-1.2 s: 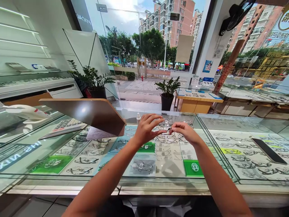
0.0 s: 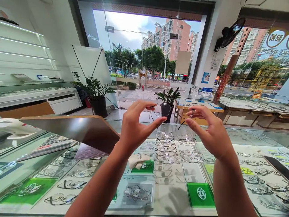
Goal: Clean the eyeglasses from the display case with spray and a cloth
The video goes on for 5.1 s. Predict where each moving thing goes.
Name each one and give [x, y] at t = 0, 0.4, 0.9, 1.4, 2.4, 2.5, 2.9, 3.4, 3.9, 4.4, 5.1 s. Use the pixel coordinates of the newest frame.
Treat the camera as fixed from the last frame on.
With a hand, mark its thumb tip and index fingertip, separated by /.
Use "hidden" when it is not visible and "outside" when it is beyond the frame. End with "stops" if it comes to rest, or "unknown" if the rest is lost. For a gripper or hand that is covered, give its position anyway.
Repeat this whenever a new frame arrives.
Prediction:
thin metal-framed eyeglasses: [170, 114] [170, 113] [171, 112] [173, 113] [168, 109] [168, 109] [166, 107] [167, 105] [165, 106] stops
left hand: [167, 119]/[158, 108] [168, 117]/[159, 106] [165, 114]/[154, 104] [166, 114]/[155, 107] [164, 115]/[152, 107] [163, 114]/[152, 106] [159, 111]/[150, 103] [161, 113]/[151, 103] [158, 113]/[149, 102] [162, 114]/[152, 105] [159, 114]/[149, 103]
right hand: [187, 120]/[189, 110] [186, 118]/[188, 109] [187, 117]/[189, 107] [188, 115]/[190, 106] [183, 116]/[184, 106] [182, 115]/[184, 106] [181, 115]/[182, 107] [181, 113]/[182, 102] [177, 115]/[179, 102] [178, 113]/[179, 103] [177, 113]/[179, 105]

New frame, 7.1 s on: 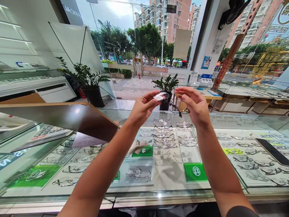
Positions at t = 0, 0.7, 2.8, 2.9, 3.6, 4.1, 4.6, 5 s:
thin metal-framed eyeglasses: [169, 98] [174, 121] [182, 128] [182, 128] [184, 127] [183, 126] [185, 125] [164, 128]
left hand: [158, 101]/[159, 92] [171, 113]/[169, 112] unknown
right hand: [183, 96]/[177, 89] [168, 112]/[165, 113] [190, 132]/[189, 133] [190, 132]/[189, 133] [190, 132]/[188, 131] [189, 128]/[186, 130] [189, 127]/[187, 128] [169, 131]/[166, 131]

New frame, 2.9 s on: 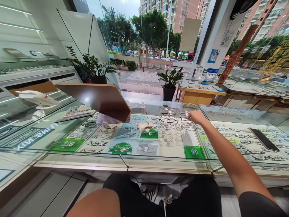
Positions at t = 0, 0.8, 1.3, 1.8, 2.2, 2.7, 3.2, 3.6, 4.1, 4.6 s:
thin metal-framed eyeglasses: [184, 115] [186, 114] [185, 114] [186, 112] [170, 111] [167, 114] stops
right hand: [191, 119]/[189, 120] [191, 119]/[189, 118] [190, 116]/[187, 117] [190, 114]/[189, 115] [174, 113]/[171, 113] [171, 118]/[167, 116] [169, 115]/[169, 117] [172, 115]/[172, 116] [171, 116]/[171, 118] [170, 117]/[171, 119]

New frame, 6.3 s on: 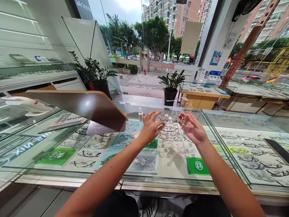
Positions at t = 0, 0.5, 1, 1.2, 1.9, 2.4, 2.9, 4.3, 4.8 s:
thin metal-framed eyeglasses: [185, 113] [184, 113] [184, 112] [173, 119] [165, 124] [165, 124] [171, 122] [172, 122] [174, 120]
small spray bottle: [140, 115] [141, 114] [142, 114] [148, 113] [157, 126] [157, 128] [161, 129] [146, 116] [151, 119]
left hand: [163, 125]/[164, 125] [149, 115]/[148, 105] [146, 115]/[144, 114] [153, 113]/[152, 114] [160, 119]/[159, 129] [162, 121]/[158, 130] [167, 130]/[159, 133] [148, 120]/[146, 117] [153, 117]/[143, 102]
right hand: [189, 116]/[188, 115] [185, 118]/[185, 119] [183, 119]/[184, 119] [176, 118]/[177, 119] [165, 127]/[166, 129] [164, 129]/[165, 131] [171, 124]/[171, 125] [175, 122]/[175, 124] [176, 121]/[175, 123]

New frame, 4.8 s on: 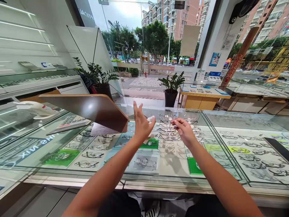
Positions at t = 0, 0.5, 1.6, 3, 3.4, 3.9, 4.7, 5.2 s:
thin metal-framed eyeglasses: [173, 120] [174, 120] [183, 117] [174, 89] [176, 88] [174, 89] [176, 89] [176, 87]
small spray bottle: [150, 119] [153, 123] [143, 112] stops
beige cleaning cloth: [143, 138] [143, 138] [145, 137] [164, 106] [165, 105] [167, 109] [171, 103] [172, 104]
left hand: [153, 118]/[143, 103] [151, 125]/[154, 121] [151, 139]/[152, 134] [168, 92]/[163, 94] [168, 92]/[163, 94] [173, 92]/[167, 97] [180, 101]/[177, 101] [179, 94]/[178, 98]
right hand: [175, 121]/[174, 123] [176, 120]/[176, 122] [181, 117]/[181, 118] [177, 92]/[176, 93] [182, 91]/[183, 92] [176, 93]/[177, 94] [178, 90]/[178, 92] [177, 88]/[178, 91]

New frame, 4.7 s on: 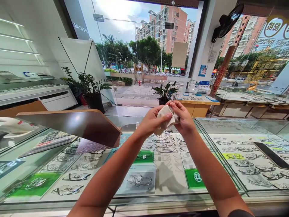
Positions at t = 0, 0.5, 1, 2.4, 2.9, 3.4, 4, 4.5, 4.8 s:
beige cleaning cloth: [166, 117] [167, 119] [164, 122] [161, 124] [165, 121] [162, 121] [166, 119] [166, 117] [165, 120]
left hand: [174, 115]/[172, 113] [173, 109]/[172, 111] [173, 114]/[172, 117] [171, 118]/[171, 121] [173, 116]/[172, 114] [169, 115]/[170, 117] [171, 111]/[171, 114] [172, 112]/[169, 114] [169, 109]/[167, 117]

